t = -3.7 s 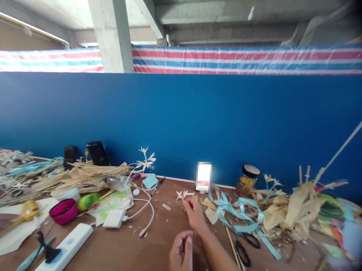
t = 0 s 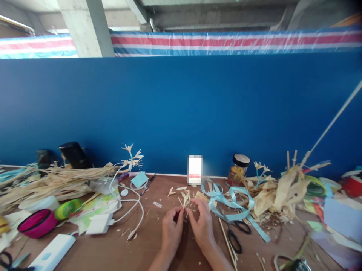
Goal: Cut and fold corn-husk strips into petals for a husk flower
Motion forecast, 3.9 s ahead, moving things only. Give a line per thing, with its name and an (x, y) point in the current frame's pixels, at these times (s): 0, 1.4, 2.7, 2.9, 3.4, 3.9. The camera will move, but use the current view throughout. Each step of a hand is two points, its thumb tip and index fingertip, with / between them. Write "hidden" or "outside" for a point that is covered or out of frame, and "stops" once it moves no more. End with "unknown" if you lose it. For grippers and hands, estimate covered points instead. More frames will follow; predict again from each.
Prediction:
left hand: (183, 211)/(185, 209) (182, 211)/(184, 209) (188, 212)/(191, 209) (189, 212)/(192, 211) (185, 209)/(188, 217) (186, 210)/(189, 219)
right hand: (191, 209)/(190, 202) (191, 211)/(187, 211) (192, 206)/(191, 208) (191, 206)/(190, 209) stops

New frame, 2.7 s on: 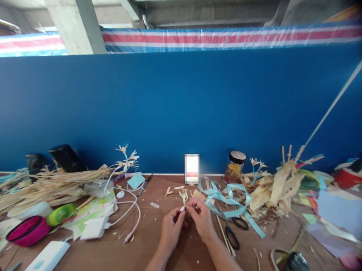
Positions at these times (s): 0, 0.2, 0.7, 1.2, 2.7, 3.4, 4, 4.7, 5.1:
small corn-husk flower: (183, 207) (183, 207) (180, 206) (181, 205) (180, 205) (179, 207) (181, 207) (177, 202) (174, 202)
left hand: (185, 211)/(188, 208) (186, 211)/(189, 210) (182, 209)/(186, 216) (183, 209)/(186, 219) (181, 209)/(184, 219) (182, 209)/(184, 217) (182, 209)/(184, 219) (176, 207)/(180, 206) (173, 206)/(173, 205)
right hand: (189, 205)/(188, 207) (188, 206)/(187, 208) (188, 205)/(186, 207) (188, 206)/(185, 209) (186, 210)/(182, 203) (185, 211)/(181, 208) (187, 208)/(184, 206) (190, 204)/(190, 197) (189, 205)/(190, 198)

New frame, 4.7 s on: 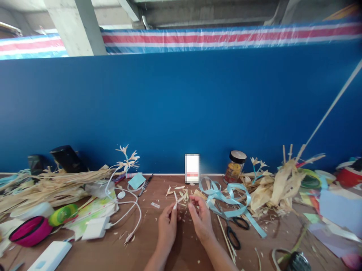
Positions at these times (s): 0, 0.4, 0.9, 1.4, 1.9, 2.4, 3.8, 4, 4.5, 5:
small corn-husk flower: (169, 192) (169, 192) (169, 192) (167, 190) (180, 205) stops
left hand: (177, 207)/(180, 206) (174, 206)/(174, 205) (162, 201)/(165, 196) (166, 193)/(167, 193) (180, 209)/(183, 208) (180, 212)/(182, 210) (181, 213)/(180, 211) (182, 213)/(181, 207) (181, 213)/(183, 210) (180, 213)/(180, 210)
right hand: (191, 204)/(190, 197) (190, 205)/(190, 198) (192, 204)/(192, 197) (192, 204)/(192, 198) (189, 209)/(189, 200) (186, 212)/(181, 211) (186, 214)/(184, 204) (187, 211)/(185, 208) (187, 209)/(185, 211) (186, 211)/(185, 205)

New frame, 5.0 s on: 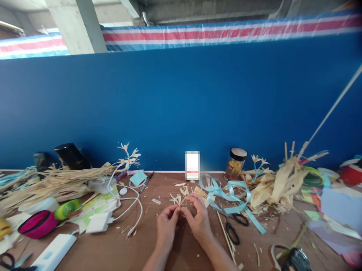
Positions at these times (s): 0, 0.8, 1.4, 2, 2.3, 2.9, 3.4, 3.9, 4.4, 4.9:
right hand: (186, 207)/(185, 201) (186, 207)/(184, 204) (187, 206)/(184, 206) (187, 208)/(183, 208) (186, 208)/(182, 209) (186, 208)/(183, 203) (186, 208)/(182, 207) (186, 208)/(181, 208) (186, 208)/(182, 203) (187, 206)/(186, 207)

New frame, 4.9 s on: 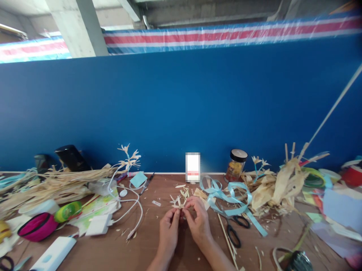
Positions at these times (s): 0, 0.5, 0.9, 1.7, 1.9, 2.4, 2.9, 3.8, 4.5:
small corn-husk flower: (174, 201) (174, 201) (174, 201) (170, 204) (162, 196) (158, 191) stops
small corn-husk flower: (180, 205) (178, 202) (165, 192) stops
left hand: (180, 211)/(184, 209) (178, 209)/(181, 208) (164, 195)/(163, 194) (173, 202)/(171, 204) (163, 192)/(162, 190) (160, 210)/(162, 202) (149, 213)/(153, 205) (145, 212)/(146, 203) (160, 214)/(162, 209)
right hand: (188, 209)/(186, 209) (187, 209)/(185, 201) (189, 206)/(191, 196) (190, 206)/(190, 197) (191, 205)/(190, 197) (187, 212)/(185, 205) (180, 206)/(178, 205) (174, 195)/(170, 191) (260, 266)/(249, 258)

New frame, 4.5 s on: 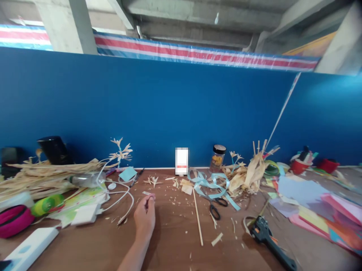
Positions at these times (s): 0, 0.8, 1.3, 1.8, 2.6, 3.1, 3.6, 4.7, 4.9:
flat rectangular corn-husk piece: (187, 189) (187, 189) (187, 189) (187, 189) (187, 189) (187, 189) (178, 192) (179, 200) (179, 201)
left hand: (152, 199)/(153, 196) (163, 204)/(167, 203) (164, 204)/(164, 203) (163, 204)/(163, 203) (165, 204)/(167, 204) (165, 204)/(169, 204) (169, 205)/(171, 197) (176, 208)/(177, 209) (177, 207)/(178, 212)
right hand: (232, 225)/(225, 222) (232, 245)/(228, 250) unknown

